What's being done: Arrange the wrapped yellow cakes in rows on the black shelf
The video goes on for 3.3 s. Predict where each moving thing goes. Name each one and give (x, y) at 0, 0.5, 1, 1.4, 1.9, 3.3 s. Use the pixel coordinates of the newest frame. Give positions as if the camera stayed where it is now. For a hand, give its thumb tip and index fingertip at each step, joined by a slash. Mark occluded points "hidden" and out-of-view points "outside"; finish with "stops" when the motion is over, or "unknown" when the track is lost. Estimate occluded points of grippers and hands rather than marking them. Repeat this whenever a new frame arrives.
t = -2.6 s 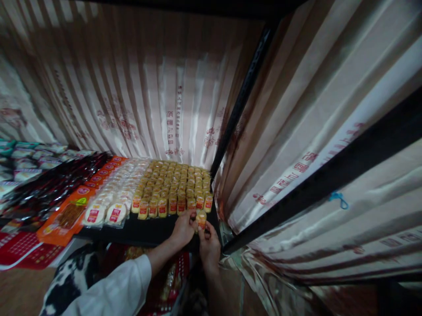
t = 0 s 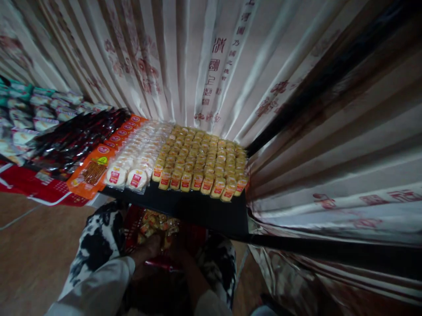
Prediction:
wrapped yellow cake: hidden hidden hidden (181, 245) (225, 220) (242, 193)

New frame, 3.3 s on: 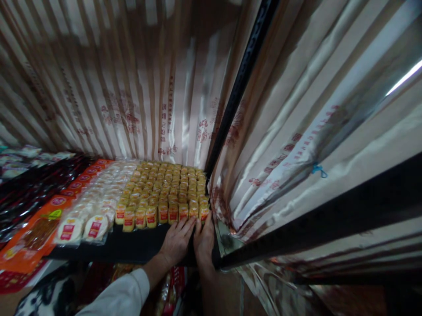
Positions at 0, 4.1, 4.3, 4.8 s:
wrapped yellow cake: hidden (142, 295) (146, 290) (156, 280)
left hand: (188, 236)/(196, 222) (137, 295)/(138, 289) (140, 286)/(142, 285) (147, 266)/(151, 272)
right hand: (201, 220)/(209, 211) (154, 302)/(146, 282) (158, 295)/(150, 279) (166, 278)/(164, 261)

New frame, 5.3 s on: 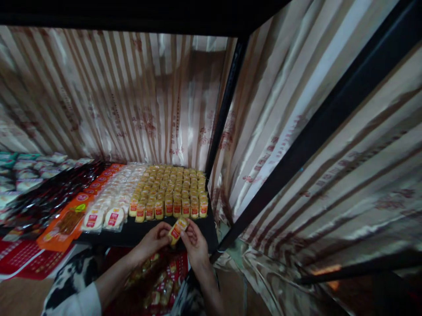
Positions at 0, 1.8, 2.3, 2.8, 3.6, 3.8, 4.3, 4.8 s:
wrapped yellow cake: (178, 230) (210, 179) hidden hidden hidden (207, 181) stops
left hand: (175, 236)/(173, 233) (210, 182)/(212, 183) (214, 181)/(212, 181) unknown
right hand: (182, 231)/(185, 219) (199, 206)/(206, 198) (199, 206)/(205, 197) (199, 205)/(205, 196) (199, 204)/(208, 196) (202, 205)/(210, 198) (208, 209)/(213, 200) (211, 206)/(208, 200)

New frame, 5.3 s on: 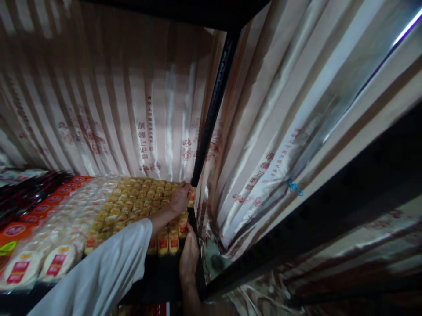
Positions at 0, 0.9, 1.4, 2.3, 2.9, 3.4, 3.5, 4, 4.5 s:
wrapped yellow cake: (191, 196) (190, 201) (189, 204) (189, 204) hidden hidden hidden hidden hidden
wrapped yellow cake: hidden hidden hidden (126, 236) (189, 205) (195, 201) (194, 200) (191, 213) (191, 213)
left hand: (188, 193)/(192, 193) (192, 197)/(194, 198) (169, 238)/(175, 232) (125, 248)/(129, 243) (187, 204)/(191, 195) (195, 204)/(196, 206) (194, 202)/(196, 204) (187, 210)/(190, 204) (154, 245)/(160, 237)
right hand: (191, 234)/(188, 224) (188, 234)/(187, 224) (187, 236)/(187, 224) (184, 235)/(187, 225) (181, 238)/(187, 226) (181, 239)/(186, 227) (180, 239)/(186, 227) (181, 239)/(187, 226) (174, 239)/(176, 234)

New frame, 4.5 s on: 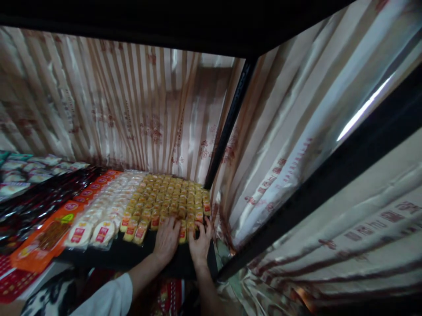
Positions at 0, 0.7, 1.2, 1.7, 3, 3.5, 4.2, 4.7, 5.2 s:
wrapped yellow cake: (191, 226) (197, 220) (210, 206) (209, 207) (207, 213) hidden hidden hidden hidden
wrapped yellow cake: hidden hidden (184, 241) (184, 241) (192, 233) (212, 209) (209, 215) (207, 219) (207, 219)
left hand: (176, 229)/(181, 225) (191, 222)/(195, 210) (208, 204)/(212, 200) (207, 205)/(211, 208) (190, 226)/(195, 223) (211, 211)/(216, 207) (211, 211)/(212, 215) (177, 221)/(181, 216) (169, 229)/(174, 216)
right hand: (193, 228)/(194, 225) (199, 226)/(201, 222) (208, 223)/(213, 213) (204, 227)/(206, 214) (190, 238)/(194, 228) (205, 229)/(213, 217) (203, 229)/(207, 215) (193, 234)/(191, 223) (177, 234)/(177, 225)

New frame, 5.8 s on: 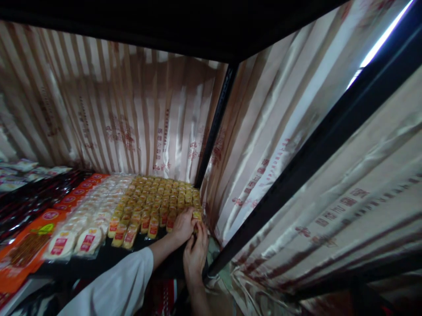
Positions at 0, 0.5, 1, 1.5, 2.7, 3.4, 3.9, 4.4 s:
wrapped yellow cake: hidden hidden hidden hidden (196, 242) (196, 231) (198, 229) (199, 222)
left hand: (195, 220)/(197, 212) (198, 219)/(203, 215) (197, 225)/(203, 218) (148, 233)/(152, 220) (190, 233)/(196, 226) (183, 229)/(191, 221) (183, 236)/(193, 228) (193, 244)/(201, 234)
right hand: (194, 237)/(198, 223) (194, 236)/(198, 222) (191, 236)/(195, 222) (173, 238)/(170, 224) (192, 249)/(202, 240) (194, 238)/(203, 231) (196, 235)/(201, 232) (196, 241)/(199, 228)

